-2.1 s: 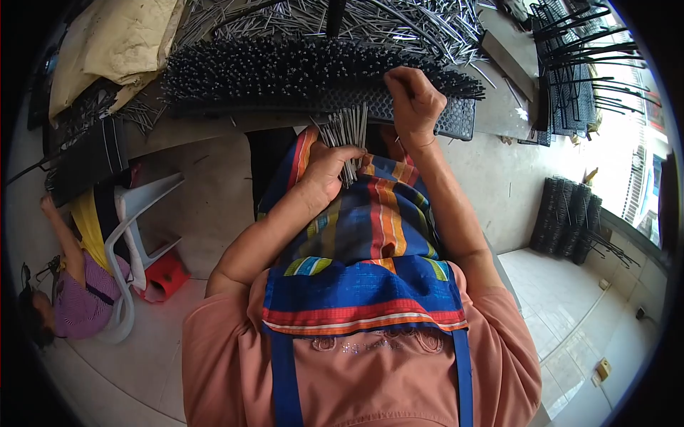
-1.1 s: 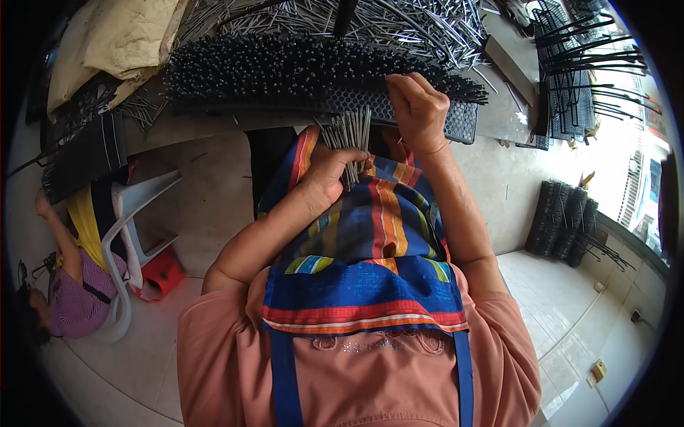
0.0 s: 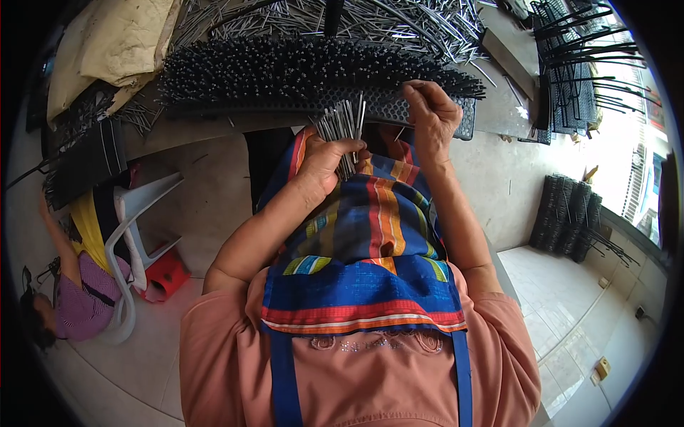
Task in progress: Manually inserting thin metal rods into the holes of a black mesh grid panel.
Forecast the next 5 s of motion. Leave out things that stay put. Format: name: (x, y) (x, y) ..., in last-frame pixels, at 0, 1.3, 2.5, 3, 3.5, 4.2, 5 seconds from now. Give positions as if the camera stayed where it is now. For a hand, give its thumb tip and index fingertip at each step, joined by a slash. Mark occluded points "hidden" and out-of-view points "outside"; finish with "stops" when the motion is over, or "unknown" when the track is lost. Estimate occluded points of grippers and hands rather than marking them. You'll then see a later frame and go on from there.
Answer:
bundle of thin metal rods: (341, 128) (347, 134) (348, 131) (354, 129) stops
left hand: (363, 144)/(361, 136) (365, 157)/(368, 142) (369, 146)/(368, 139) (370, 146)/(368, 147) (370, 146)/(370, 143) (375, 147)/(373, 142) (374, 147)/(377, 140)
right hand: (405, 89)/(402, 89) (384, 89)/(383, 75) (418, 101)/(417, 101) (402, 88)/(405, 83) (396, 93)/(396, 88) (417, 94)/(419, 89) (411, 84)/(410, 78)

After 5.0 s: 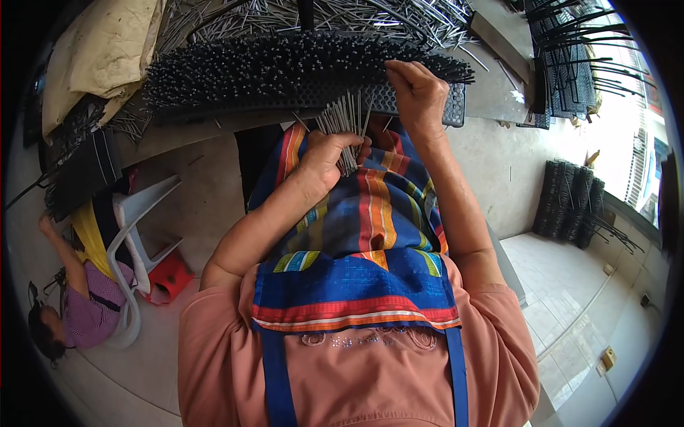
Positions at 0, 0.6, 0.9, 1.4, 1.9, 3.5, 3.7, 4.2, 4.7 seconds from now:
bundle of thin metal rods: (343, 123) (342, 120) (347, 120) (350, 115) (344, 124) (307, 136) stops
left hand: (361, 139)/(363, 132) (360, 141)/(362, 125) (365, 134)/(366, 128) (367, 127)/(367, 125) (361, 142)/(364, 134) (325, 148)/(328, 136) (325, 147)/(327, 135) (325, 146)/(326, 133) (331, 147)/(333, 132)
right hand: (394, 73)/(393, 66) (404, 99)/(406, 100) (417, 82)/(418, 80) (407, 81)/(411, 76) (404, 86)/(410, 78) (330, 78)/(330, 72) (326, 79)/(326, 72) (318, 73)/(311, 62) (331, 113)/(332, 117)

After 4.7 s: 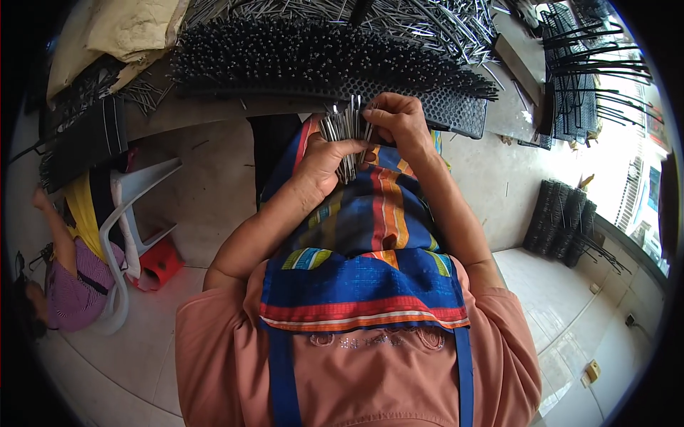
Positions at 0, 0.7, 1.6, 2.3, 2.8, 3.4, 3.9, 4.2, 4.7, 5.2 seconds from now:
bundle of thin metal rods: (343, 129) (343, 123) (343, 126) (351, 136) (353, 131) (356, 124) (357, 124) (358, 123) (351, 124) (338, 134)
thin metal rod: hidden (364, 113) (392, 111) hidden hidden hidden hidden hidden hidden hidden
thin metal rod: hidden hidden hidden hidden hidden (374, 111) (378, 110) (379, 108) (376, 110) (362, 127)
left hand: (363, 143)/(366, 128) (362, 137)/(361, 127) (366, 138)/(367, 126) (366, 152)/(371, 137) (369, 145)/(373, 130) (375, 137)/(378, 128) (375, 136)/(376, 128) (377, 135)/(378, 127) (371, 135)/(372, 128) (355, 147)/(356, 138)
right hand: (367, 110)/(368, 114) (386, 81)/(386, 73) (391, 101)/(391, 103) (395, 82)/(398, 76) (397, 83)/(400, 77) (420, 92)/(422, 92) (416, 85)/(417, 81) (410, 87)/(413, 82) (405, 86)/(407, 80) (376, 99)/(373, 85)

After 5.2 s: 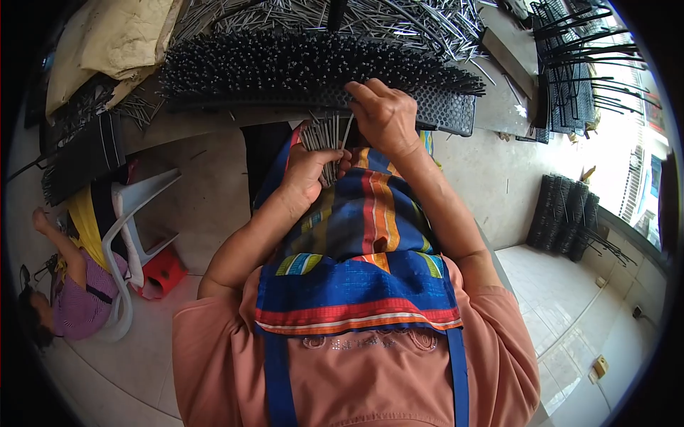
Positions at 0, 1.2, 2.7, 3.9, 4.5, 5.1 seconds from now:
bundle of thin metal rods: (324, 140) (367, 138) (355, 128) (340, 139) (362, 126) (365, 127)
thin metal rod: (347, 131) (391, 129) hidden hidden hidden hidden
thin metal rod: hidden hidden hidden (368, 125) (403, 119) hidden
left hand: (341, 152)/(342, 142) (382, 156)/(387, 131) (375, 141)/(376, 131) (358, 154)/(362, 143) (382, 140)/(384, 128) (382, 141)/(382, 131)
right hand: (358, 102)/(354, 88) (388, 119)/(394, 124) (395, 107)/(398, 107) (407, 83)/(410, 78) (407, 106)/(408, 104) (410, 90)/(412, 80)

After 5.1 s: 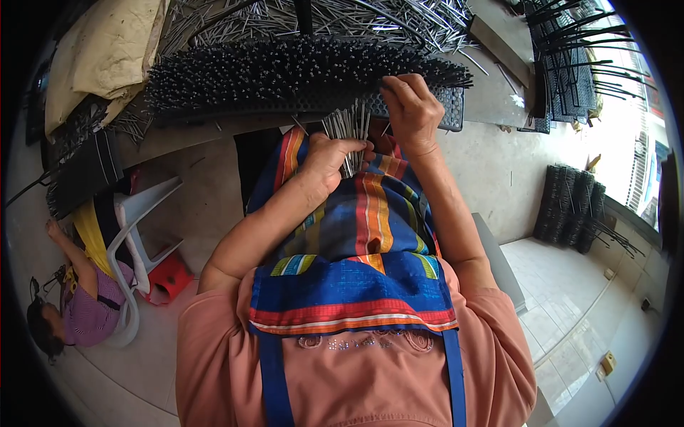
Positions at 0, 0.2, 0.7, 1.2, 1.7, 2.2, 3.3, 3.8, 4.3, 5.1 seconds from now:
bundle of thin metal rods: (347, 129) (346, 128) (346, 128) (350, 136) (338, 132) (340, 145) (332, 144) (331, 138) stops
left hand: (365, 142)/(365, 132) (364, 137)/(364, 129) (363, 137)/(365, 131) (368, 150)/(370, 131) (357, 141)/(358, 134) (356, 156)/(360, 145) (351, 155)/(353, 148) (349, 149)/(350, 138) (345, 150)/(345, 137) (351, 151)/(352, 135)
right hand: (390, 87)/(390, 77) (385, 93)/(381, 70) (390, 81)/(383, 56) (370, 128)/(373, 130) (413, 95)/(414, 93) (410, 92)/(413, 89) (400, 93)/(405, 87) (406, 93)/(408, 76) (393, 87)/(398, 79) (402, 104)/(407, 98)

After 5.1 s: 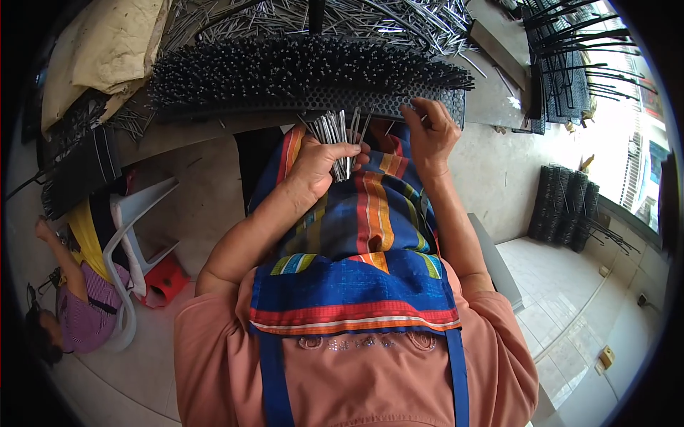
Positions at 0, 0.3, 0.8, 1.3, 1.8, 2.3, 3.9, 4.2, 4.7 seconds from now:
bundle of thin metal rods: (335, 136) (338, 143) (311, 156) (307, 146) (297, 142) (304, 155) (310, 143) (310, 142) (312, 135)
thin metal rod: (364, 129) (363, 143) hidden hidden hidden hidden hidden hidden hidden
left hand: (357, 150)/(359, 134) (359, 154)/(361, 136) (329, 167)/(331, 153) (325, 154)/(325, 143) (315, 150)/(316, 139) (320, 169)/(321, 152) (328, 153)/(331, 141) (331, 150)/(332, 139) (331, 144)/(333, 131)
right hand: (407, 104)/(412, 98) (364, 127)/(364, 129) (340, 82)/(341, 76) (325, 84)/(326, 75) (331, 94)/(332, 87) (316, 81)/(317, 75) (340, 95)/(339, 86) (340, 89)/(340, 80) (341, 97)/(339, 88)

